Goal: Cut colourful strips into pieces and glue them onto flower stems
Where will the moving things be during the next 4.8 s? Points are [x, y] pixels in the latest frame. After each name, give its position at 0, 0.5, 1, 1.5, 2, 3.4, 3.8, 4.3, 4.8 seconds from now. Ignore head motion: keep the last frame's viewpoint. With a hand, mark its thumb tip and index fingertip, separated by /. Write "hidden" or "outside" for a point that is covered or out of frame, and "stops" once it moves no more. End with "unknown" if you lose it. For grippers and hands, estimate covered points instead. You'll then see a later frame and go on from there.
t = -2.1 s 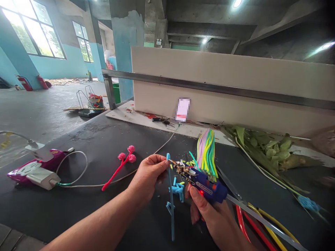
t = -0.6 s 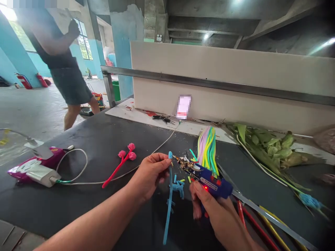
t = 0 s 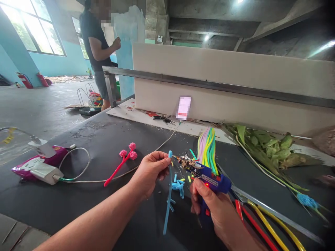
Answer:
blue hot glue gun: [210, 180] [209, 173] [204, 172] [206, 174] [213, 176] [200, 173] [210, 173] [210, 171] [206, 173]
blue pipe-cleaner stem with bud: [170, 192] [169, 190] [166, 187] [153, 186] [155, 187] [159, 225] [157, 168] [161, 179] [165, 188]
left hand: [173, 158]/[169, 161] [171, 155]/[166, 158] [168, 153]/[164, 156] [170, 154]/[165, 158] [169, 154]/[166, 162] [188, 181]/[187, 201] [168, 133]/[166, 138] [166, 145]/[167, 149] [185, 157]/[168, 165]
right hand: [196, 180]/[195, 201] [204, 173]/[195, 188] [207, 172]/[206, 191] [201, 173]/[197, 190] [199, 175]/[198, 179] [192, 181]/[192, 179] [203, 186]/[197, 176] [204, 186]/[197, 173] [197, 183]/[193, 186]

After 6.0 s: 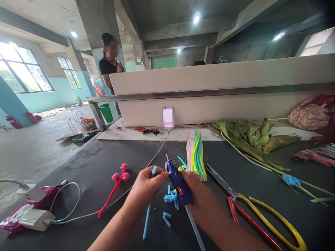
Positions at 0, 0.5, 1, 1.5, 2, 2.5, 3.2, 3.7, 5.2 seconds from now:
blue hot glue gun: [178, 183] [176, 184] [183, 178] [191, 171] [190, 174] [191, 176] [189, 175] [194, 181] [193, 186]
blue pipe-cleaner stem with bud: [149, 204] [152, 204] [148, 196] [148, 198] [146, 204] [145, 202] [145, 197] [154, 202] [161, 201]
left hand: [168, 171]/[165, 178] [165, 173]/[163, 177] [156, 161]/[155, 168] [156, 162]/[151, 170] [155, 159]/[158, 170] [153, 161]/[155, 170] [148, 159]/[153, 164] [156, 164]/[157, 168] [160, 165]/[160, 170]

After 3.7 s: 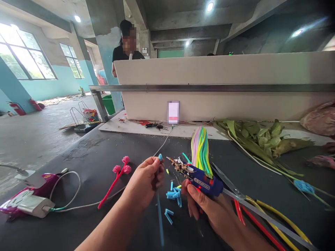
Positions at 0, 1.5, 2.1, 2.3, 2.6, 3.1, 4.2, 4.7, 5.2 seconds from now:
blue pipe-cleaner stem with bud: [159, 199] [166, 198] [166, 198] [166, 198] [164, 199] [157, 199] [158, 196] [158, 194] [159, 199]
right hand: [189, 184]/[185, 199] [184, 187]/[190, 211] [185, 186]/[182, 203] [184, 185]/[183, 203] [183, 187]/[189, 210] [187, 182]/[184, 185] [190, 186]/[196, 211] [190, 183]/[196, 206] [189, 185]/[188, 194]

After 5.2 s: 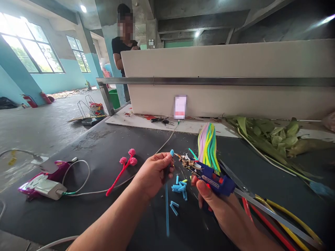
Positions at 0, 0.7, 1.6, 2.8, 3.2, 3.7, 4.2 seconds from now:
blue hot glue gun: [214, 178] [214, 175] [208, 177] [208, 173] [213, 171] [210, 165] [204, 166]
blue pipe-cleaner stem with bud: [166, 192] [166, 194] [161, 189] [158, 192] [162, 190] [173, 219] [170, 217]
left hand: [175, 157]/[172, 158] [174, 155]/[173, 158] [168, 149]/[166, 155] [171, 154]/[167, 160] [177, 156]/[173, 165] [212, 205]/[200, 208] [206, 192]/[203, 211]
right hand: [198, 180]/[195, 189] [203, 175]/[201, 195] [215, 167]/[211, 196] [204, 171]/[194, 183] [197, 172]/[200, 174] [207, 174]/[212, 165] [205, 179]/[207, 171]

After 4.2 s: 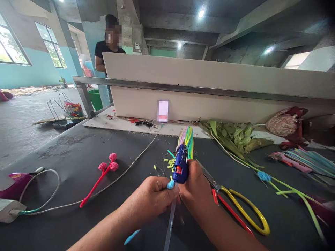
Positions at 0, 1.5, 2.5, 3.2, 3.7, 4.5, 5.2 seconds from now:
blue hot glue gun: [181, 165] [188, 176] [188, 178] [188, 176] [189, 177] [183, 172] [185, 172]
blue pipe-cleaner stem with bud: [148, 215] [145, 185] [148, 187] [154, 184] [153, 189] [153, 192] [152, 194]
left hand: [180, 187]/[177, 205] [153, 153]/[153, 159] [154, 156]/[156, 163] [154, 155]/[154, 160] [155, 157]/[155, 161] [152, 154]/[152, 160] [153, 155]/[151, 163]
right hand: [182, 176]/[184, 169] [173, 177]/[172, 191] [170, 177]/[178, 198] [172, 176]/[171, 187] [171, 177]/[175, 196] [181, 169]/[172, 185] [178, 171]/[174, 185]

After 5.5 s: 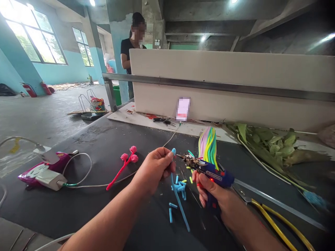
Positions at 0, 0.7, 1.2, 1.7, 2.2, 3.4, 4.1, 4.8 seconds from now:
blue hot glue gun: [213, 176] [229, 201] [273, 186] [249, 191] [252, 191] stops
blue pipe-cleaner stem with bud: [175, 191] [172, 192] [171, 197] [171, 196] [166, 207] [171, 197] [172, 199] [171, 201]
short blue pipe-cleaner piece: hidden hidden hidden hidden hidden [191, 165] [192, 175] [190, 174]
left hand: [176, 152]/[173, 160] [172, 150]/[170, 157] [178, 158]/[173, 165] [177, 158]/[173, 166] [182, 167]/[178, 176] [182, 164]/[179, 175] [186, 168]/[182, 178] [189, 173]/[185, 182]
right hand: [200, 174]/[197, 183] [220, 189]/[220, 199] [256, 189]/[267, 176] [249, 200]/[251, 187] [209, 192]/[202, 192] [196, 171]/[194, 170] [195, 169]/[197, 176] [191, 170]/[194, 179]

